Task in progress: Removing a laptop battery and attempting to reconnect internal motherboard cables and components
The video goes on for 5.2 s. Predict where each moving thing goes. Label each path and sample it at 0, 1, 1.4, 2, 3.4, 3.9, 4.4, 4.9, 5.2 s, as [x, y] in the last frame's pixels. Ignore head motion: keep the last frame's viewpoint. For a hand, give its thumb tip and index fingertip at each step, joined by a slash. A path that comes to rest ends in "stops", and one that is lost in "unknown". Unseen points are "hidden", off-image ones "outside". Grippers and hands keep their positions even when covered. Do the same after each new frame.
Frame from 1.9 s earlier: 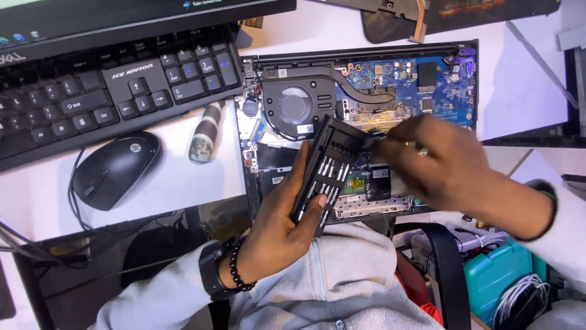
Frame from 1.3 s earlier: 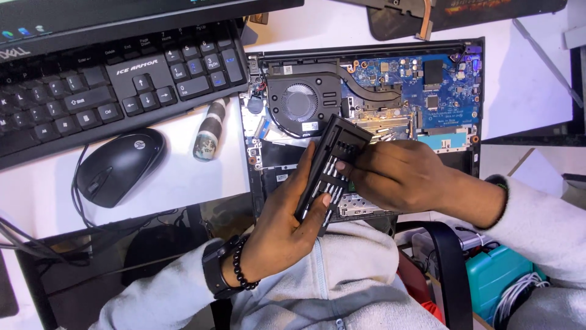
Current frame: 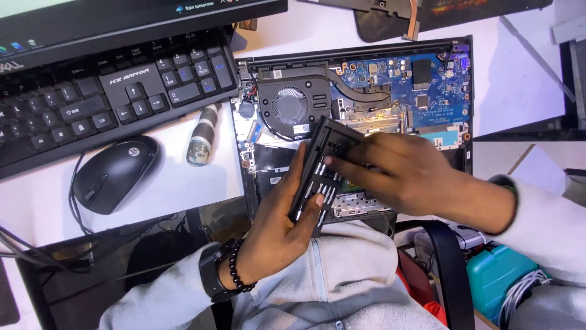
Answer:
right hand: [354, 165]/[334, 159] [386, 153]/[394, 143] [372, 161]/[355, 155] [347, 172]/[326, 164] [382, 145]/[392, 133] [368, 175]/[343, 168] [360, 167]/[353, 171] [391, 150]/[380, 138] [369, 170]/[350, 164]

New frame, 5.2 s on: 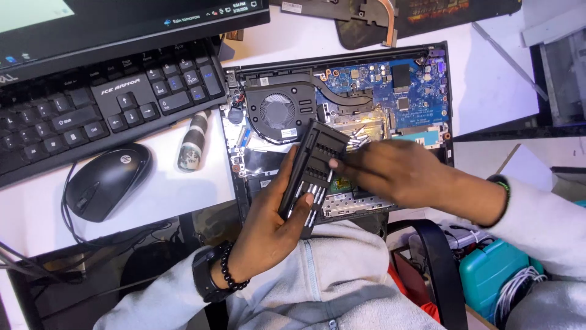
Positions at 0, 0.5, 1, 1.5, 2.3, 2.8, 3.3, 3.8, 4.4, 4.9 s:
black screwdriver bit holder tray: [313, 176] [313, 178] [307, 173] [313, 175] [311, 171] [303, 166] [309, 169] [304, 165] [304, 164] [289, 160]
silver screwdriver bit: hidden hidden [294, 186] [296, 185] [298, 185] [291, 181] [297, 183] [292, 180] [292, 180] [280, 175]
left hand: [310, 195]/[294, 145] [310, 198]/[293, 147] [299, 219]/[286, 142] [302, 212]/[296, 148] [301, 204]/[290, 147] [298, 201]/[279, 141] [300, 201]/[288, 145] [298, 199]/[280, 140] [298, 200]/[280, 141] [294, 194]/[259, 144]
right hand: [353, 171]/[334, 165] [363, 166]/[346, 170] [334, 191]/[317, 177] [326, 188]/[318, 187] [333, 192]/[315, 186] [353, 153]/[351, 135] [327, 186]/[322, 183] [354, 167]/[338, 159] [361, 158]/[342, 169] [310, 200]/[291, 167]

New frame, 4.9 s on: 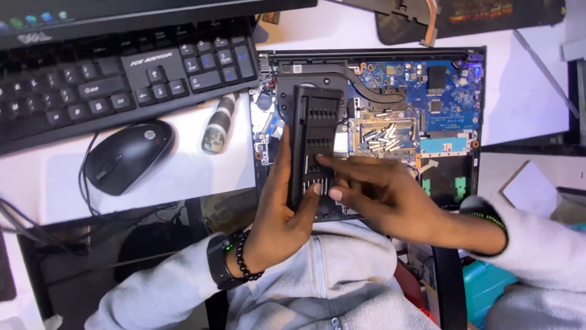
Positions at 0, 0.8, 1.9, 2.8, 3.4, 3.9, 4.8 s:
black screwdriver bit holder tray: [316, 150] [308, 148] [322, 151] [328, 147] [329, 149] [325, 146] [324, 145]
left hand: [317, 186]/[288, 132] [315, 180]/[277, 129] [320, 190]/[293, 128] [312, 172]/[301, 127] [315, 175]/[304, 130] [310, 170]/[298, 125] [303, 168]/[297, 126]
right hand: [334, 194]/[316, 158] [317, 180]/[306, 170] [328, 187]/[308, 177] [354, 197]/[334, 187] [353, 180]/[349, 188] [357, 188]/[337, 182] [360, 187]/[341, 177]

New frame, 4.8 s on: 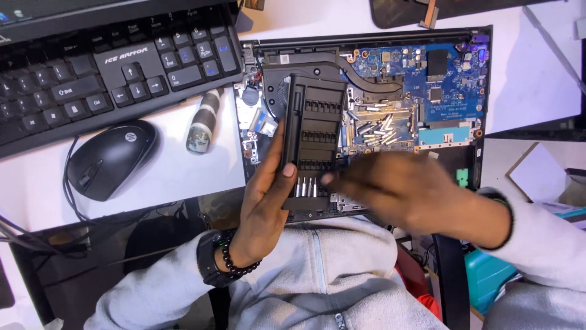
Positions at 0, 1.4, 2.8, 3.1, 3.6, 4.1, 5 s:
black screwdriver bit holder tray: [314, 143] [317, 147] [322, 161] [330, 160] [311, 154] [318, 157] [324, 159]
left hand: [292, 169]/[286, 123] [293, 172]/[288, 127] [304, 179]/[298, 130] [307, 200]/[306, 133] [307, 185]/[289, 123] [307, 182]/[291, 123] [307, 179]/[302, 130]
right hand: [353, 186]/[333, 176] [388, 123]/[391, 114] [320, 198]/[325, 192] [329, 202]/[338, 207] [417, 113]/[416, 103] [379, 170]/[365, 168] [335, 205]/[341, 205]

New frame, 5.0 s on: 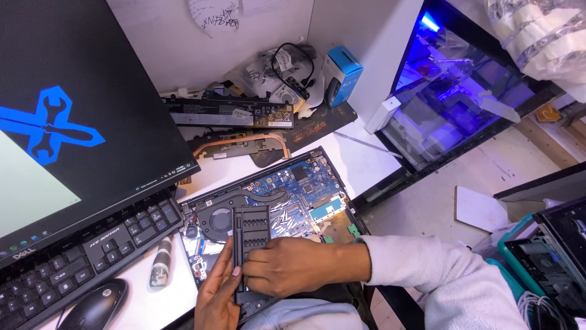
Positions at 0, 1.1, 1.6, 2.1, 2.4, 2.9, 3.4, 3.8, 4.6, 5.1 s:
black screwdriver bit holder tray: [251, 254] [245, 250] [243, 247] [244, 250] [253, 249] [256, 253] [259, 256] [239, 263] [236, 252] [218, 271]
silver screwdriver bit: hidden [237, 282] [237, 279] [240, 281] hidden hidden hidden [301, 206] hidden hidden
left hand: [240, 272]/[231, 240] [231, 267]/[223, 237] [221, 262]/[221, 234] [223, 264]/[221, 236] [234, 265]/[234, 237] [231, 265]/[234, 237] [236, 264]/[241, 237] [223, 286]/[218, 242] [231, 279]/[216, 240] [211, 293]/[209, 248]
right hand: [255, 278]/[260, 277] [303, 200]/[293, 195] [256, 271]/[243, 272] [256, 285]/[252, 280] [253, 291]/[250, 285] [253, 300]/[239, 291] [247, 302]/[238, 294] [305, 208]/[306, 201] [302, 215]/[290, 214] [319, 208]/[315, 205]

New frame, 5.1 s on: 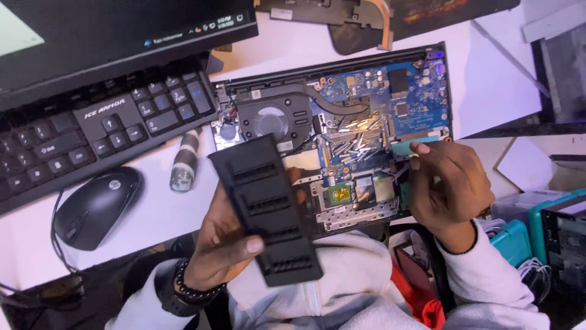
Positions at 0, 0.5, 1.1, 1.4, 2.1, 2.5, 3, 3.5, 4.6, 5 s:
black screwdriver bit holder tray: [266, 211] [249, 203] [284, 175] [295, 184] [326, 249] [324, 250] [323, 246] [325, 242] [311, 187] [315, 184]
silver screwdriver bit: hidden hidden hidden [360, 164] [373, 247] [368, 237] [383, 223] [338, 209] [325, 247] [321, 225]
left hand: [257, 245]/[255, 172] [256, 208]/[283, 176] [259, 141]/[318, 155] [265, 152]/[332, 161] [355, 241]/[356, 225] [359, 249]/[353, 206] [326, 245]/[322, 184] [327, 224]/[320, 161] [301, 191]/[311, 169] [296, 185]/[315, 165]
right hand: [424, 155]/[423, 150] [403, 137]/[413, 105] [359, 126]/[343, 117] [377, 162]/[367, 165] [379, 252]/[417, 236] [378, 236]/[414, 206] [379, 229]/[401, 208] [358, 213]/[354, 208] [332, 250]/[330, 242] [328, 224]/[331, 220]

